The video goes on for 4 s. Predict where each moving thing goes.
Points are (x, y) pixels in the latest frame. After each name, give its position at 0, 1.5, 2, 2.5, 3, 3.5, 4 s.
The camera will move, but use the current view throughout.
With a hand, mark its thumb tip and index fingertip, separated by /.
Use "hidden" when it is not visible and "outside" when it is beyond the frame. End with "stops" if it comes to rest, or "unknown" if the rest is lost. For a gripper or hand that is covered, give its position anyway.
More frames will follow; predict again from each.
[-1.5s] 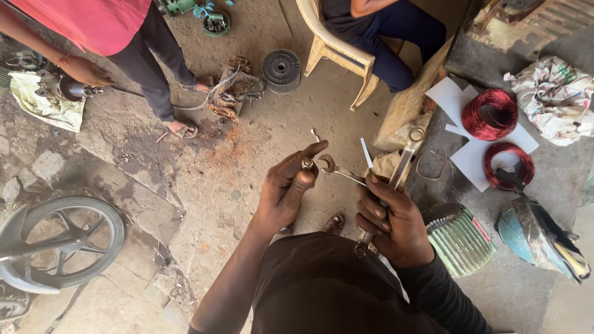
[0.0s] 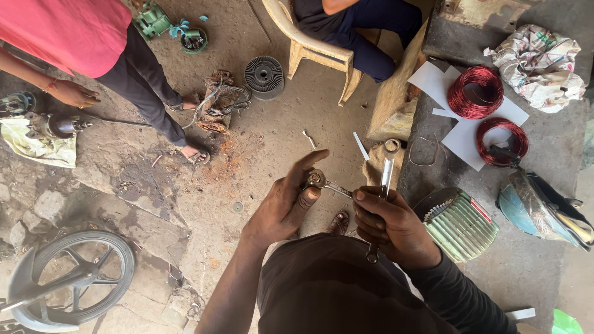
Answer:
long metal bolt with nut: (315, 179) (317, 170) (315, 175) (291, 177) (297, 179) (328, 197) (386, 252)
short open-end wrench: (342, 190) (341, 181) (336, 187) (329, 175) (353, 217) (370, 246) (382, 268)
long ring wrench: (382, 195) (380, 184) (366, 190) (368, 195) (362, 205) (369, 215) (388, 275)
left hand: (319, 190)/(322, 153) (321, 178)/(323, 149) (319, 183)/(322, 163) (328, 180)/(326, 156) (335, 176)/(330, 159) (360, 196)/(355, 191) (399, 259)/(394, 260)
right hand: (360, 194)/(368, 212) (360, 184)/(370, 199) (351, 189)/(355, 208) (374, 194)/(362, 214) (362, 190)/(360, 221) (365, 219)/(365, 213) (385, 280)/(397, 273)

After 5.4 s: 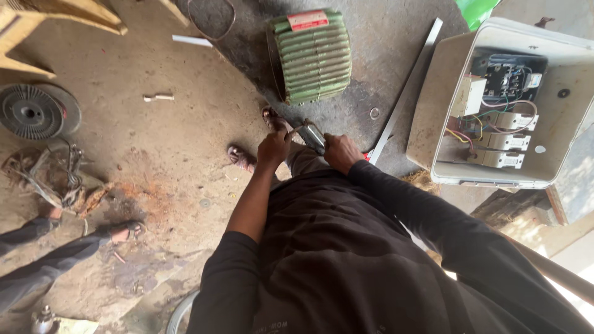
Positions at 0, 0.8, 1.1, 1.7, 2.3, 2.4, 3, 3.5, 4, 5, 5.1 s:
long metal bolt with nut: (290, 134) (302, 115) (307, 115) (183, 183) hidden hidden hidden (112, 202) (125, 188) (200, 168) (228, 154)
short open-end wrench: hidden hidden hidden hidden (202, 91) (201, 95) (193, 128) (178, 210) (175, 197) (224, 175) (251, 161)
long ring wrench: (320, 141) (323, 109) (332, 107) (291, 150) (248, 134) (241, 132) (205, 118) (207, 191) (205, 181) (247, 159) (275, 150)
left hand: (295, 130)/(287, 135) (313, 102)/(300, 104) (317, 103)/(313, 116) (191, 175)/(199, 188) (216, 165)/(221, 170) (222, 164)/(227, 168) (213, 181)/(217, 178) (118, 214)/(116, 195) (126, 196)/(119, 176) (205, 170)/(196, 151) (235, 153)/(235, 141)
right hand: (324, 141)/(325, 141) (312, 102)/(312, 96) (315, 104)/(328, 110) (279, 150)/(290, 149) (185, 89)/(191, 87) (183, 85)/(189, 84) (191, 131)/(195, 126) (197, 224)/(193, 213) (197, 199)/(193, 196) (235, 176)/(243, 178) (257, 162)/(265, 167)

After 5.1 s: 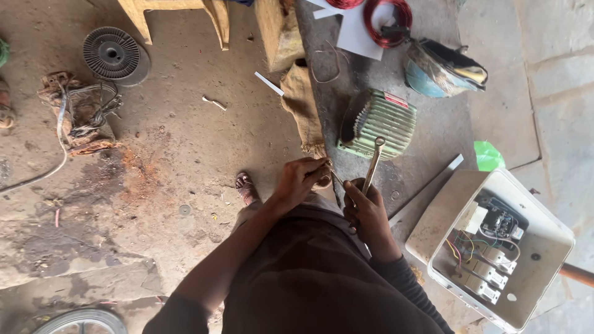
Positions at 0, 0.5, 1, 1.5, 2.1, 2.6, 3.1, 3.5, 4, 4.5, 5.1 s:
long metal bolt with nut: (317, 169) (344, 195) (336, 187) (333, 193) (334, 190) (337, 193) (334, 190) (330, 191) (337, 188) (326, 188) (329, 187)
short open-end wrench: (340, 182) (357, 212) (367, 203) (363, 203) (359, 203) (346, 208) (345, 207) (344, 208) (347, 206) stops
long ring wrench: (367, 183) (372, 212) (373, 207) (368, 207) (367, 207) (365, 211) (357, 208) (359, 204) (360, 204) (353, 198) (357, 196)
left hand: (325, 171)/(328, 163) (357, 197)/(355, 188) (349, 185)/(348, 178) (347, 191)/(346, 188) (347, 192)/(343, 188) (349, 194)/(346, 184) (346, 193)/(344, 185) (345, 193)/(341, 185) (352, 190)/(348, 181) (347, 190)/(319, 183) (348, 186)/(321, 192)
right hand: (347, 184)/(347, 193) (359, 210)/(357, 214) (365, 203)/(366, 212) (360, 205)/(362, 211) (361, 206)/(361, 206) (362, 214)/(365, 224) (355, 210)/(359, 219) (353, 205)/(358, 216) (359, 208)/(361, 214) (354, 203)/(357, 207) (359, 205)/(362, 211)

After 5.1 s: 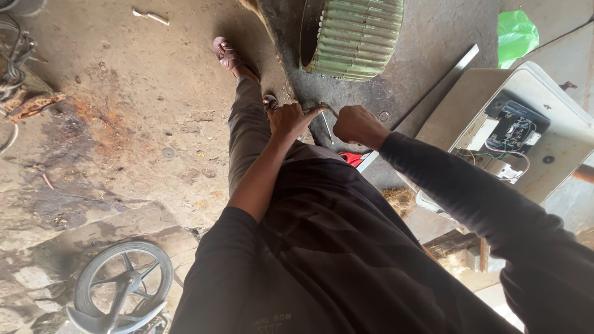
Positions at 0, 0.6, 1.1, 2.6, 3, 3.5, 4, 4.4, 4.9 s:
long metal bolt with nut: (306, 111) (308, 109) (309, 110) (311, 119) (307, 118) (311, 106) (316, 92) (312, 94) (310, 108)
short open-end wrench: (328, 128) (328, 129) (328, 123) hidden hidden hidden (330, 116) stops
long ring wrench: (341, 119) (340, 121) (336, 123) (334, 146) (330, 146) (339, 131) (350, 114) (356, 113) (358, 105)
left hand: (329, 107)/(299, 119) (338, 118)/(298, 113) (330, 118)/(297, 118) (332, 127)/(297, 135) (328, 126)/(291, 134) (337, 91)/(302, 106) (337, 84)/(318, 93) (327, 95)/(323, 84) (321, 115)/(323, 108)
right hand: (344, 130)/(349, 135) (341, 126)/(350, 131) (337, 129)/(343, 131) (335, 157)/(339, 164) (330, 157)/(334, 163) (343, 121)/(343, 121) (340, 104)/(340, 111) (341, 108)/(348, 119) (328, 106)/(325, 107)

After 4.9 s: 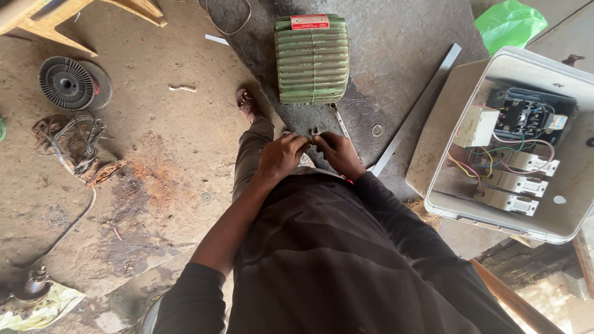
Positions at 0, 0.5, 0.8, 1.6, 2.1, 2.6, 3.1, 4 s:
long metal bolt with nut: (297, 139) (298, 141) (296, 144) (285, 132) (289, 130) (295, 131) (297, 133) (302, 134)
short open-end wrench: (317, 141) (317, 141) (317, 141) (322, 142) (321, 140) (319, 138) (320, 139) (336, 142)
long ring wrench: (343, 128) (343, 128) (343, 126) (328, 139) (339, 139) (336, 137) stops
left hand: (309, 144)/(310, 137) (311, 148)/(313, 142) (311, 147)/(306, 141) (296, 127)/(293, 115) (297, 122)/(299, 119) (306, 125)/(305, 117) (308, 128)/(308, 123) (311, 128)/(312, 124)
right hand: (312, 135)/(313, 136) (314, 141)/(313, 146) (332, 124)/(344, 119) (318, 146)/(326, 142) (325, 147)/(330, 146) (323, 144)/(327, 144) (327, 144)/(332, 142) (329, 145)/(335, 141)

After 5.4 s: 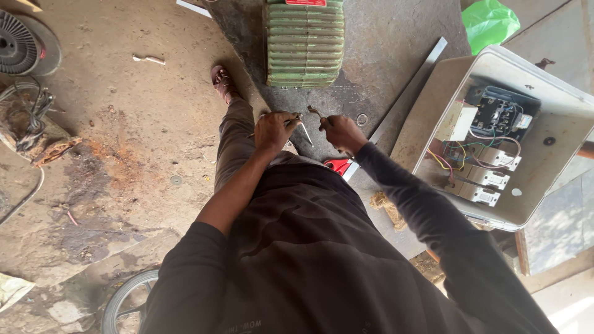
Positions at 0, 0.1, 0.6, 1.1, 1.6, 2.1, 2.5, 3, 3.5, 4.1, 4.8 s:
long ring wrench: (329, 126) (326, 126) (330, 127) (319, 133) (326, 107) (326, 107) (326, 107) (326, 107) (326, 107) (326, 107) hidden
left hand: (304, 118)/(298, 113) (305, 120)/(300, 114) (311, 120)/(306, 116) (305, 118)/(299, 117) (312, 122)/(308, 115) (305, 117)/(304, 110) (299, 124)/(297, 117) (299, 124)/(299, 118) (297, 126)/(296, 119) (293, 127)/(290, 120) (293, 127)/(288, 124)
right hand: (322, 118)/(320, 131) (320, 119)/(319, 134) (317, 121)/(325, 137) (313, 132)/(320, 132) (309, 109)/(309, 117) (308, 108)/(303, 117) (305, 123)/(300, 115) (306, 122)/(300, 118) (300, 122)/(298, 115) (292, 112)/(291, 128) (295, 116)/(295, 122)

